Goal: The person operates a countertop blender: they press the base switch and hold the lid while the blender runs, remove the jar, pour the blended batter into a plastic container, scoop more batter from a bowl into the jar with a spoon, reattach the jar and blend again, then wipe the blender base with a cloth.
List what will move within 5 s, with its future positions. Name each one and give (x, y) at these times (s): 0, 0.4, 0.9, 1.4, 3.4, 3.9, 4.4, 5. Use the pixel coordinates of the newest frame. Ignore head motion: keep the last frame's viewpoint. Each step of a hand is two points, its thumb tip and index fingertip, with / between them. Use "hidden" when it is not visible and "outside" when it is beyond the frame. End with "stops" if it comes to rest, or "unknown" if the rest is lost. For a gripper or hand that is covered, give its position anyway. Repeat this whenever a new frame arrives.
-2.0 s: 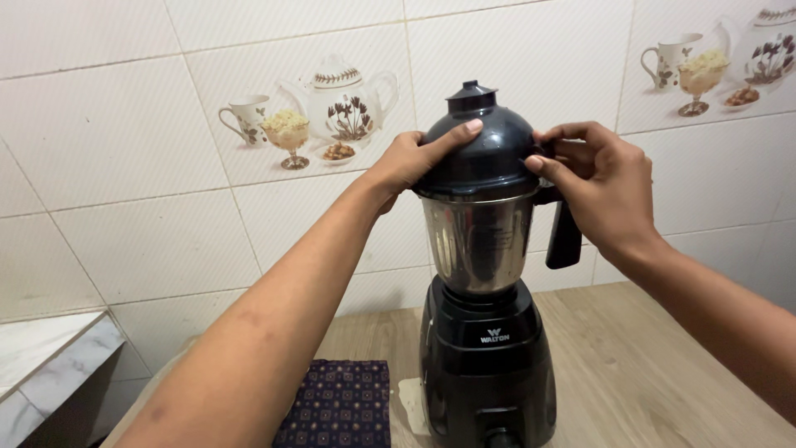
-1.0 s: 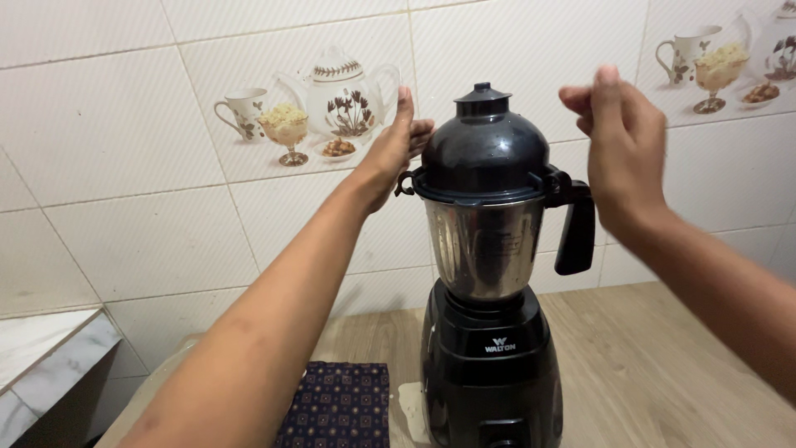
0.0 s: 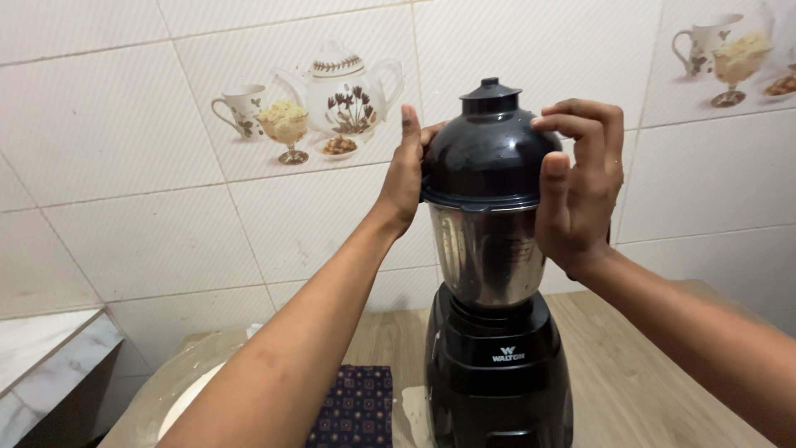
left hand: (403, 111)/(463, 128) (439, 113)/(447, 139) (435, 124)/(448, 126) (432, 128)/(452, 126) outside outside (460, 378)/(445, 408) (351, 331)/(368, 367)
right hand: (560, 164)/(542, 134) (586, 71)/(546, 102) (521, 126)/(521, 157) (522, 132)/(522, 153) unknown

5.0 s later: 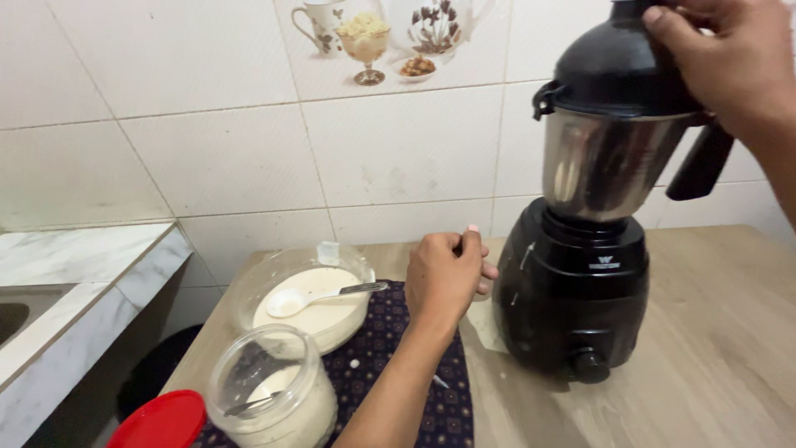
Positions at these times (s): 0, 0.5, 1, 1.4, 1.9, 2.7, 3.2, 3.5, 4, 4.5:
grey cloth with coloured stripes: hidden outside outside outside outside (17, 354) (368, 306) (469, 297) (497, 219) (540, 263)
red plastic lid: (159, 423) (159, 423) (159, 423) (159, 423) (193, 397) (223, 399) stops
left hand: (475, 226)/(487, 259) (349, 221)/(368, 253) (125, 391)/(118, 394) outside outside/(149, 444) (158, 285)/(177, 295) (369, 296)/(360, 289) (452, 314)/(445, 299) (477, 273)/(483, 255) (462, 272)/(470, 263)
right hand: (658, 16)/(656, 11) (545, 45)/(557, 62) (268, 259)/(266, 249) (186, 357)/(192, 346) (209, 371)/(215, 362) (240, 293)/(260, 276) (439, 267)/(411, 284) (485, 266)/(484, 260) (514, 246)/(519, 212) (503, 278)/(510, 245)

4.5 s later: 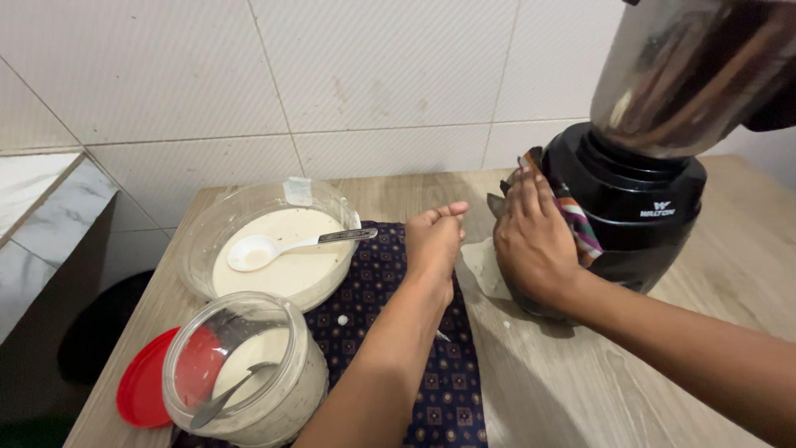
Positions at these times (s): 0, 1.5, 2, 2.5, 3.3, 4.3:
grey cloth with coloured stripes: (562, 214) (473, 276) (473, 317) (452, 313) (442, 279) (445, 232)
left hand: (458, 221)/(467, 209) (392, 265)/(429, 289) (415, 297)/(426, 295) (404, 292)/(401, 279) (422, 221)/(408, 216) (447, 270)/(451, 241)
right hand: (508, 228)/(518, 188) (498, 242)/(475, 239) (515, 278)/(493, 277) (501, 299)/(492, 299) (454, 247)/(444, 199) (471, 255)/(482, 246)

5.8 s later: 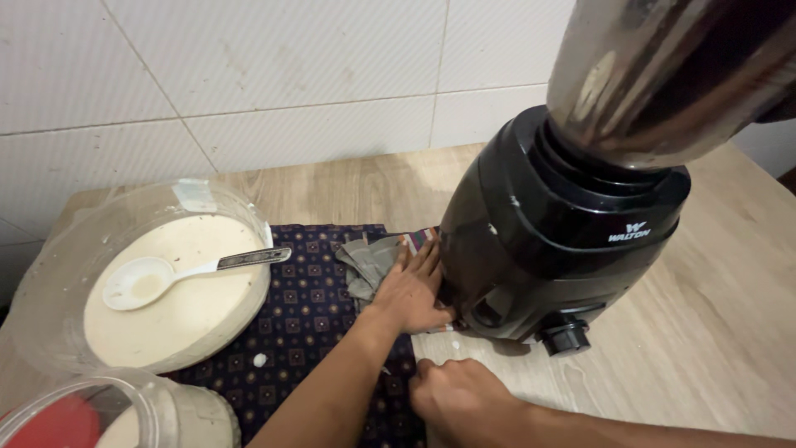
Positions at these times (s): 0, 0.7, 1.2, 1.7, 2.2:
grey cloth with coloured stripes: (386, 264) (393, 278) (404, 304) (392, 297) (400, 241)
left hand: (452, 314)/(444, 253) (450, 324)/(444, 279) (453, 346)/(451, 328) (405, 278)/(407, 261) (402, 212)/(392, 197)
right hand: (440, 408)/(437, 393) (481, 409)/(477, 400) (490, 425)/(496, 419) (487, 385)/(501, 393) (465, 365)/(470, 368)

